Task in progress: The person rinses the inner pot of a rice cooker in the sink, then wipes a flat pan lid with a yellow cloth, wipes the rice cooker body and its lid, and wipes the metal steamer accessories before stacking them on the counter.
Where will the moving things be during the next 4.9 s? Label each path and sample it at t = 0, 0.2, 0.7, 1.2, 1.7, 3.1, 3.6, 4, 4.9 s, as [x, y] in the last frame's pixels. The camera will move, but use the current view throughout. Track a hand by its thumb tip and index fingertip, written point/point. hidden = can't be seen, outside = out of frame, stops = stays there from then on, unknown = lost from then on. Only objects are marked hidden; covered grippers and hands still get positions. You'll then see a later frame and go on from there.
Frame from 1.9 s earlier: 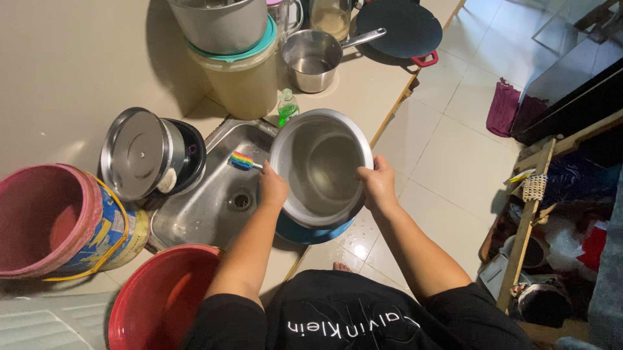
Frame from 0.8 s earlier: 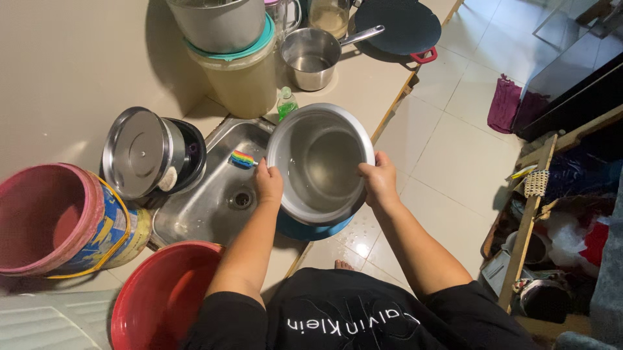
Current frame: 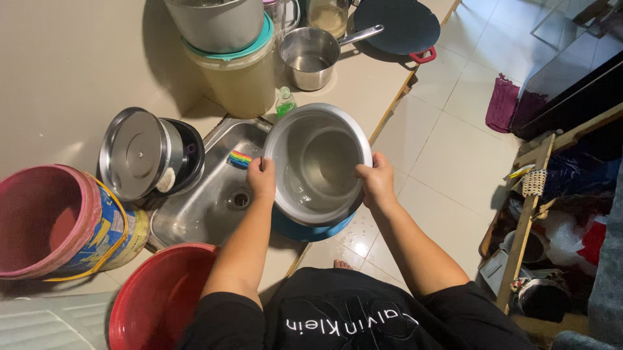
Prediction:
silver rice cooker inner pot: [317, 164] [316, 165] [314, 167] [310, 167] [316, 160] [264, 169] [251, 165] [240, 177] [234, 167]
left hand: [268, 159]/[265, 158] [269, 163]/[266, 156] [273, 167]/[256, 159] [296, 192]/[292, 176] [304, 200]/[296, 192] [266, 190]/[264, 162] [260, 191]/[261, 168] [224, 189]/[206, 169] [203, 201]/[188, 179]
right hand: [356, 170]/[360, 157] [355, 169]/[359, 158] [352, 172]/[355, 161] [348, 173]/[351, 162] [357, 167]/[360, 156] [295, 187]/[281, 190] [313, 180]/[310, 182] [219, 203]/[209, 204] [242, 218]/[234, 211]

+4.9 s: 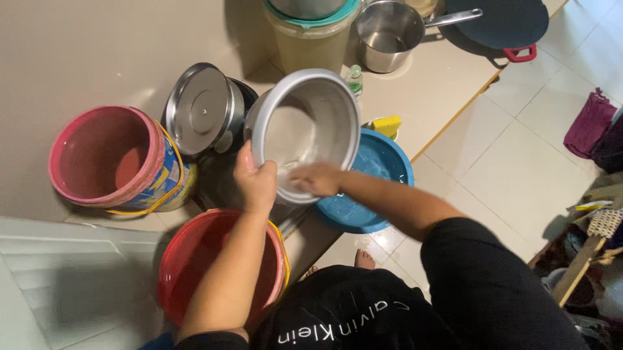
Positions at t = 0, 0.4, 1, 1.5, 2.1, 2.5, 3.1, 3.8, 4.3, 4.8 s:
silver rice cooker inner pot: [305, 135] [329, 147] [355, 157] [338, 143] [347, 155] [362, 151] [355, 156] [366, 160] [376, 155] [383, 147]
left hand: [269, 163]/[259, 139] [304, 155]/[305, 128] [338, 172]/[353, 152] [296, 151]/[283, 129] [370, 168]/[364, 164] [373, 197]/[369, 198] [332, 191]/[328, 179] [323, 154]/[335, 133] [317, 127]/[324, 128] [323, 118]/[325, 121]
right hand: [295, 187]/[286, 179] [379, 133]/[389, 116] [397, 154]/[398, 139] [392, 159]/[392, 166] [390, 167]/[389, 159] [404, 164]/[404, 159] [399, 166]/[399, 161] [407, 161]/[408, 155] [422, 161]/[427, 156] [427, 161]/[432, 153]

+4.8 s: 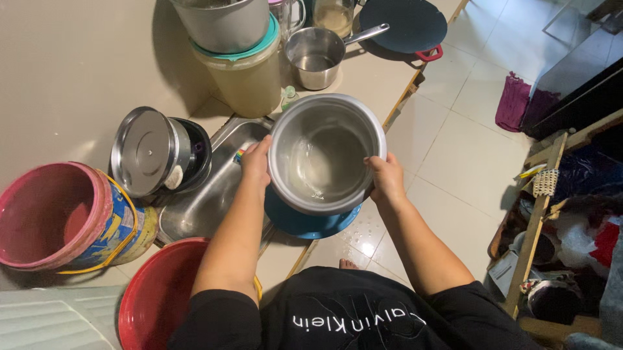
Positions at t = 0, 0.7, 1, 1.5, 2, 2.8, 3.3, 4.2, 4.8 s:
silver rice cooker inner pot: [327, 154] [325, 160] [327, 159] [329, 160] [332, 160] [334, 137] [292, 154] [273, 137] [138, 106]
left hand: [268, 137]/[271, 140] [265, 141]/[273, 144] [283, 150]/[266, 135] [287, 161]/[285, 169] [288, 163]/[296, 169] [297, 157]/[289, 152] [268, 164]/[261, 137] [274, 170]/[281, 158] [130, 159]/[114, 156]
right hand: [367, 159]/[371, 151] [367, 166]/[368, 156] [368, 163]/[370, 154] [345, 137]/[351, 139] [347, 144]/[352, 141] [376, 149]/[380, 143] [330, 176]/[317, 174] [313, 183]/[308, 182] [324, 195]/[320, 193]

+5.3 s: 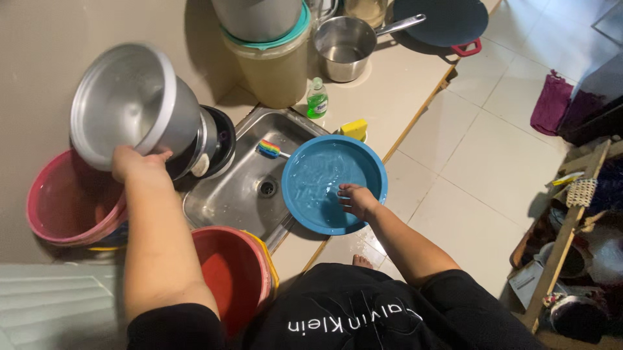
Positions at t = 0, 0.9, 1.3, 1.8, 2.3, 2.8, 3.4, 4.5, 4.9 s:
silver rice cooker inner pot: [134, 109] [154, 109] stops
flat black pan with red handles: [441, 19] [441, 19] [441, 19] [441, 19] [441, 19] [441, 19] [446, 14] [489, 94] [390, 119]
left hand: [129, 145]/[132, 142] [155, 161]/[173, 162] [306, 148]/[313, 153] [408, 121]/[412, 125] [453, 97]/[451, 100] [440, 57]/[442, 62] [424, 54]/[424, 59] [445, 107]/[448, 104] [364, 144]/[360, 131]
right hand: [343, 191]/[338, 186] [341, 188]/[339, 179] [354, 156]/[349, 157] [451, 121]/[438, 118] [519, 87]/[508, 86] [491, 51]/[482, 54] [473, 38]/[470, 41] [535, 145]/[541, 140] [454, 179]/[458, 177]

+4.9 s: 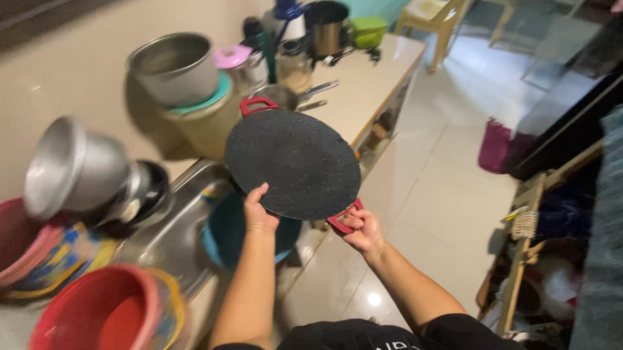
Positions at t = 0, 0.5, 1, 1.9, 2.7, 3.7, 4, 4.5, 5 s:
flat black pan with red handles: [292, 164] [188, 216] [180, 230] [187, 234] [190, 226] [189, 208] [187, 221] [189, 223] [180, 220]
left hand: [265, 186]/[266, 176] [155, 250]/[136, 228] [141, 248]/[129, 229] [149, 251]/[142, 227] [155, 233]/[145, 218] [146, 210]/[143, 207] [138, 219]/[135, 214] [142, 219]/[139, 215] [139, 222]/[133, 215]
right hand: [353, 212]/[357, 210] [283, 226]/[280, 229] [276, 200]/[270, 203] [158, 195]/[168, 176] [239, 192]/[227, 195] [219, 247]/[218, 228] [273, 207]/[277, 202] [149, 204]/[154, 189] [239, 199]/[255, 196]

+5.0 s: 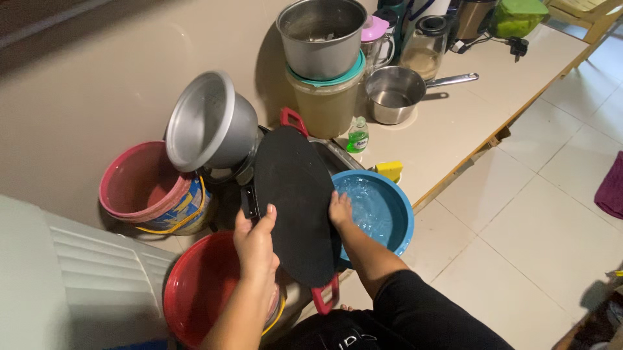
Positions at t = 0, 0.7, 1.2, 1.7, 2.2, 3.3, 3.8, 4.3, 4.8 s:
flat black pan with red handles: [296, 206] [292, 186] [293, 201] [302, 202] [292, 193] [358, 160] [392, 173] [372, 170] [332, 179]
left hand: [271, 206]/[264, 196] [266, 190]/[257, 180] [266, 196]/[258, 190] [274, 200]/[266, 189] [270, 190]/[259, 180] [382, 249]/[343, 214] [361, 285]/[329, 247] [346, 268]/[340, 236] [316, 187]/[324, 184]
right hand: [333, 186]/[345, 186] [346, 205]/[352, 196] [308, 180]/[302, 176] [314, 147]/[325, 141] [353, 190]/[343, 193] [347, 194]/[329, 202] [341, 217]/[324, 220] [348, 201]/[332, 197] [353, 199]/[338, 211]

